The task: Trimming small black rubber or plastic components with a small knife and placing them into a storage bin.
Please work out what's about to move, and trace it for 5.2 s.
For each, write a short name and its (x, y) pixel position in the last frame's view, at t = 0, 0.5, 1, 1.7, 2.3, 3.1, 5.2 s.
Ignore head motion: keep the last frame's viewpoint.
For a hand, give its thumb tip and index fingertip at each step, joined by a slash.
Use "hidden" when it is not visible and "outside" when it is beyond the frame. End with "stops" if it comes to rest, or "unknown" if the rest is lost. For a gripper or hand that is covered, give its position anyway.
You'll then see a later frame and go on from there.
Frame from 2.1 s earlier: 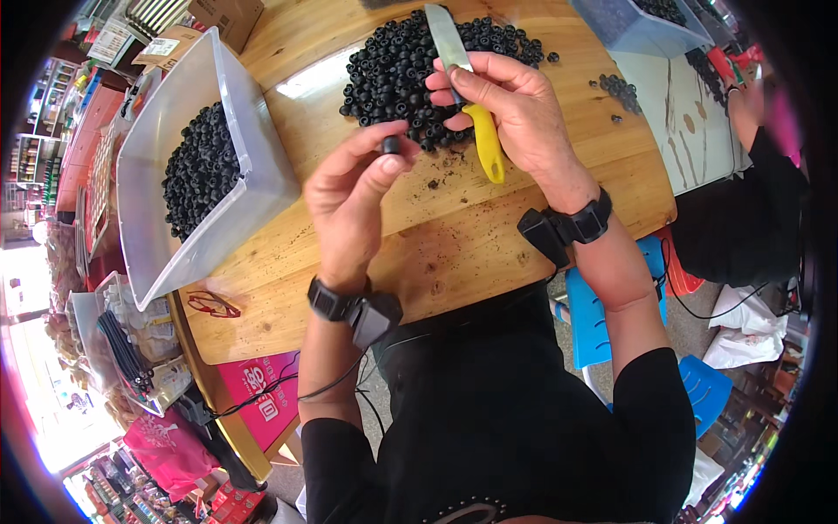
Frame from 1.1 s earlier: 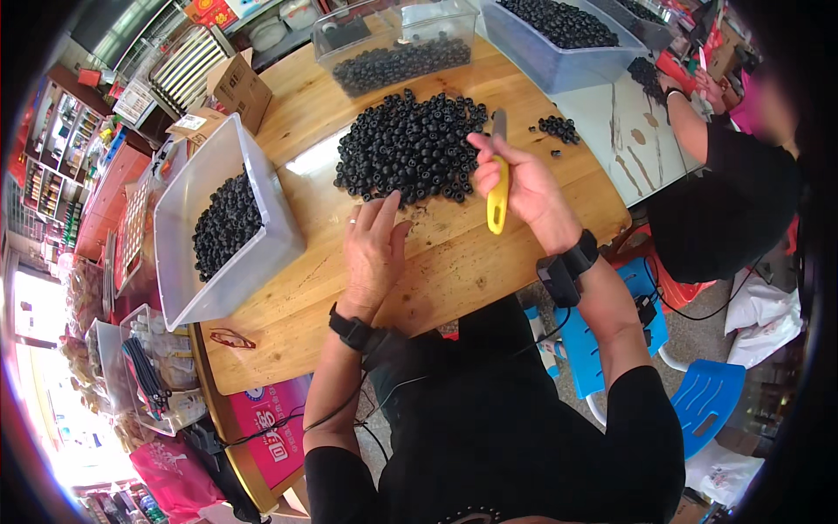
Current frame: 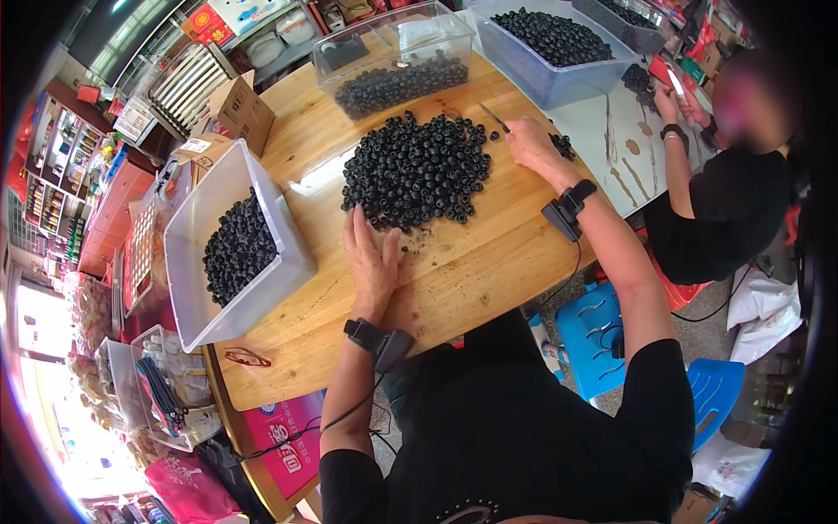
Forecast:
small knife with yellow handle: (511, 131) (482, 146) (480, 121) (439, 132) (406, 160) (390, 183) (372, 213)
left hand: (395, 232)/(360, 207) (398, 224)/(358, 197) (403, 232)/(363, 200) (403, 230)/(365, 199) (381, 233)/(368, 227) (387, 237)/(376, 226) (377, 231)/(374, 215)
right hand: (508, 135)/(506, 126) (481, 151)/(481, 149) (482, 126)/(481, 124) (442, 139)/(434, 135) (405, 166)/(399, 151) (388, 186)/(382, 180) (375, 217)/(363, 208)

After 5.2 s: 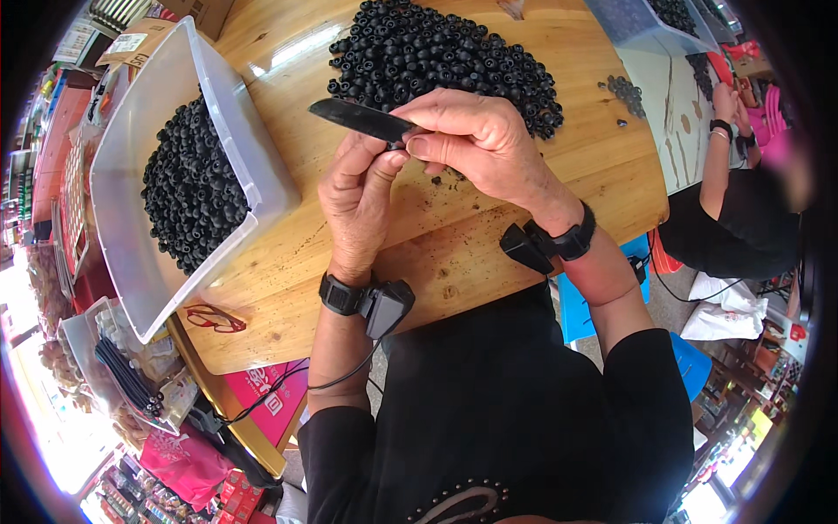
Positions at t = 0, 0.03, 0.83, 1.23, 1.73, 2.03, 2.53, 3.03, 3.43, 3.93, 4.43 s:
small knife with yellow handle: (410, 132) (410, 134) (410, 135) (423, 107) (432, 101) (451, 83) (462, 71) (460, 73) (447, 82) (425, 106) (418, 120)
small black rubber cap: (395, 145) (396, 147) (397, 146) (395, 143) (385, 143) (376, 178) hidden hidden hidden hidden hidden
left hand: (403, 153)/(402, 130) (402, 154)/(401, 131) (406, 155)/(403, 129) (408, 158)/(407, 121) (392, 160)/(399, 111) (393, 175)/(358, 134) (340, 170)/(330, 163) (422, 155)/(414, 133) (405, 148)/(399, 125) (401, 148)/(393, 114) (397, 149)/(384, 120)
right hand: (415, 139)/(395, 123) (415, 138)/(396, 122) (416, 142)/(398, 122) (428, 119)/(408, 104) (433, 111)/(412, 94) (450, 92)/(430, 78) (459, 77)/(439, 61) (461, 75)/(442, 60) (446, 87)/(430, 72) (429, 120)/(414, 104) (423, 132)/(405, 114)

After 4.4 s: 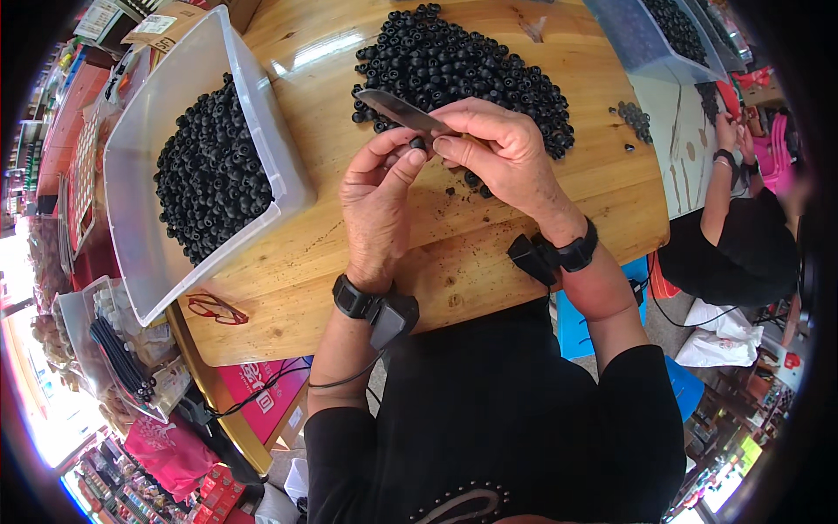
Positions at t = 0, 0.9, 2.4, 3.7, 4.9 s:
small knife with yellow handle: (440, 131) (441, 134) (446, 123) (495, 85) (446, 130)
left hand: (417, 157)/(407, 127) (426, 164)/(412, 131) (419, 166)/(421, 133) (434, 181)/(433, 166) (429, 165)/(427, 132)
right hand: (444, 142)/(428, 124) (449, 144)/(432, 123) (448, 138)/(433, 115) (494, 88)/(477, 63) (446, 143)/(433, 123)

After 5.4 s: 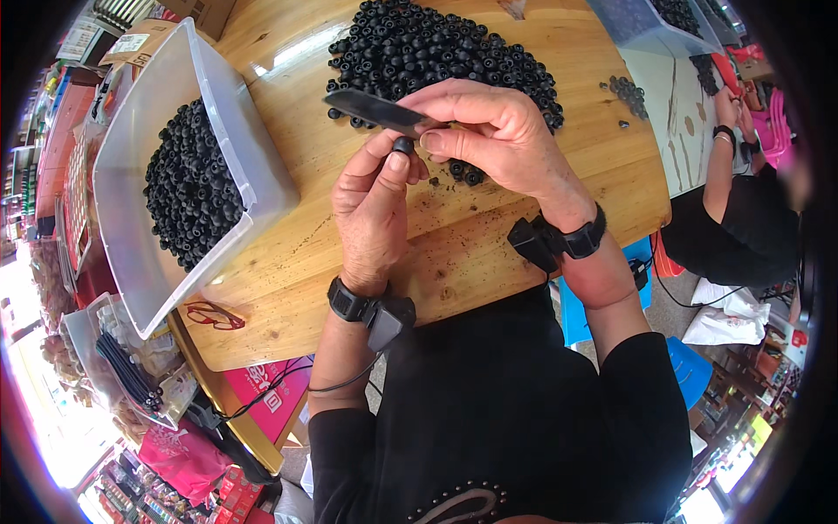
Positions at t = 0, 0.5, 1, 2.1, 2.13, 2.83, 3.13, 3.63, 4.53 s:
small knife with yellow handle: (422, 126) (419, 122) (412, 138) (430, 106) (433, 103) (466, 76) (473, 69) (474, 62) (427, 109)
small black rubber cap: (403, 145) (407, 151) (403, 153) (405, 153) (406, 154) (308, 180) hidden hidden hidden
left hand: (401, 160)/(398, 125) (408, 165)/(409, 134) (408, 163)/(408, 146) (410, 164)/(426, 128) (410, 165)/(425, 126) (343, 172)/(293, 138) (196, 177)/(148, 165) (476, 183)/(462, 179) (414, 145)/(393, 117)
right hand: (430, 140)/(406, 119) (423, 135)/(409, 123) (424, 147)/(403, 131) (432, 125)/(414, 114) (434, 123)/(414, 112) (464, 81)/(445, 68) (468, 75)/(447, 54) (468, 68)/(451, 48) (432, 124)/(414, 110)

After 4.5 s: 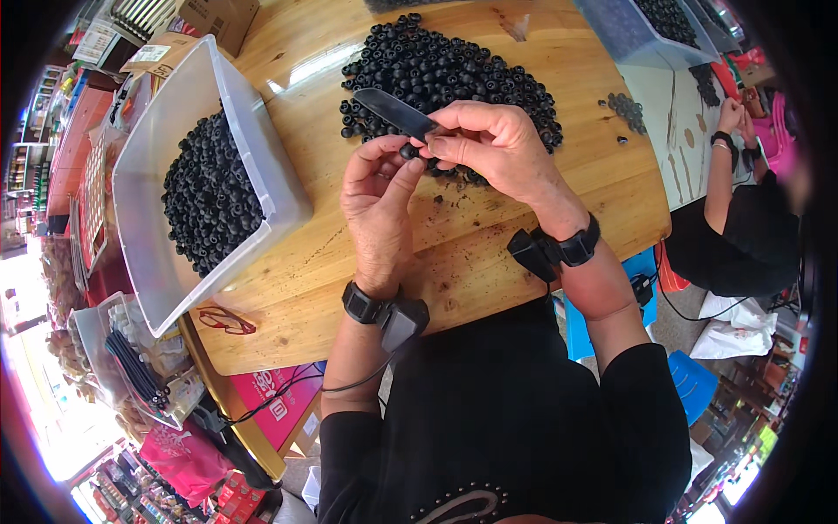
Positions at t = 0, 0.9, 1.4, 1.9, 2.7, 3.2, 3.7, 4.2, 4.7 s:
left hand: (420, 164)/(401, 138) (413, 166)/(405, 142) (404, 165)/(397, 137) (409, 167)/(407, 135) (420, 170)/(411, 140) (420, 176)/(413, 150) (413, 171)/(402, 142) (418, 173)/(416, 135) (416, 176)/(419, 135)

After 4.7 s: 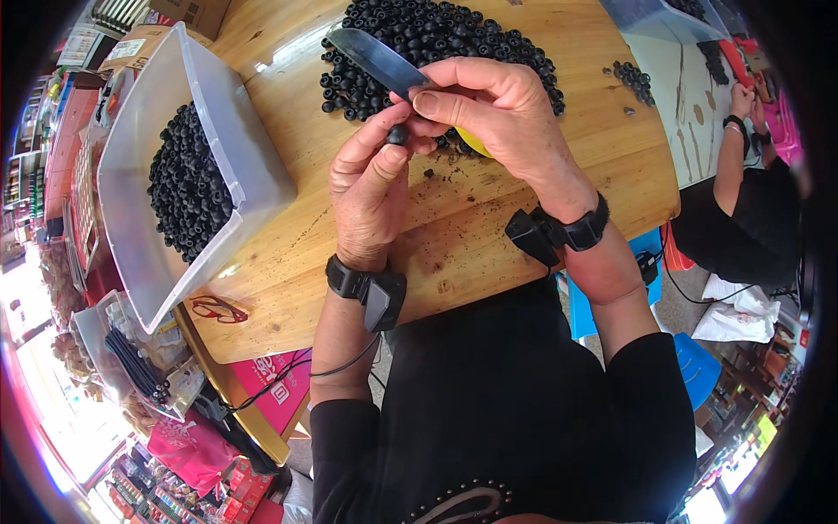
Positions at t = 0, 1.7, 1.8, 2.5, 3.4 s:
small knife with yellow handle: (419, 89) (470, 45) (475, 45) (567, 79) (479, 103)
small black rubber cap: (397, 135) (298, 162) (270, 162) hidden hidden
left hand: (399, 151)/(402, 105) (310, 170)/(292, 135) (282, 168)/(260, 138) (465, 170)/(467, 162) (403, 114)/(411, 89)
right hand: (421, 103)/(407, 90) (463, 47)/(440, 34) (472, 42)/(447, 30) (574, 76)/(551, 54) (474, 105)/(462, 93)

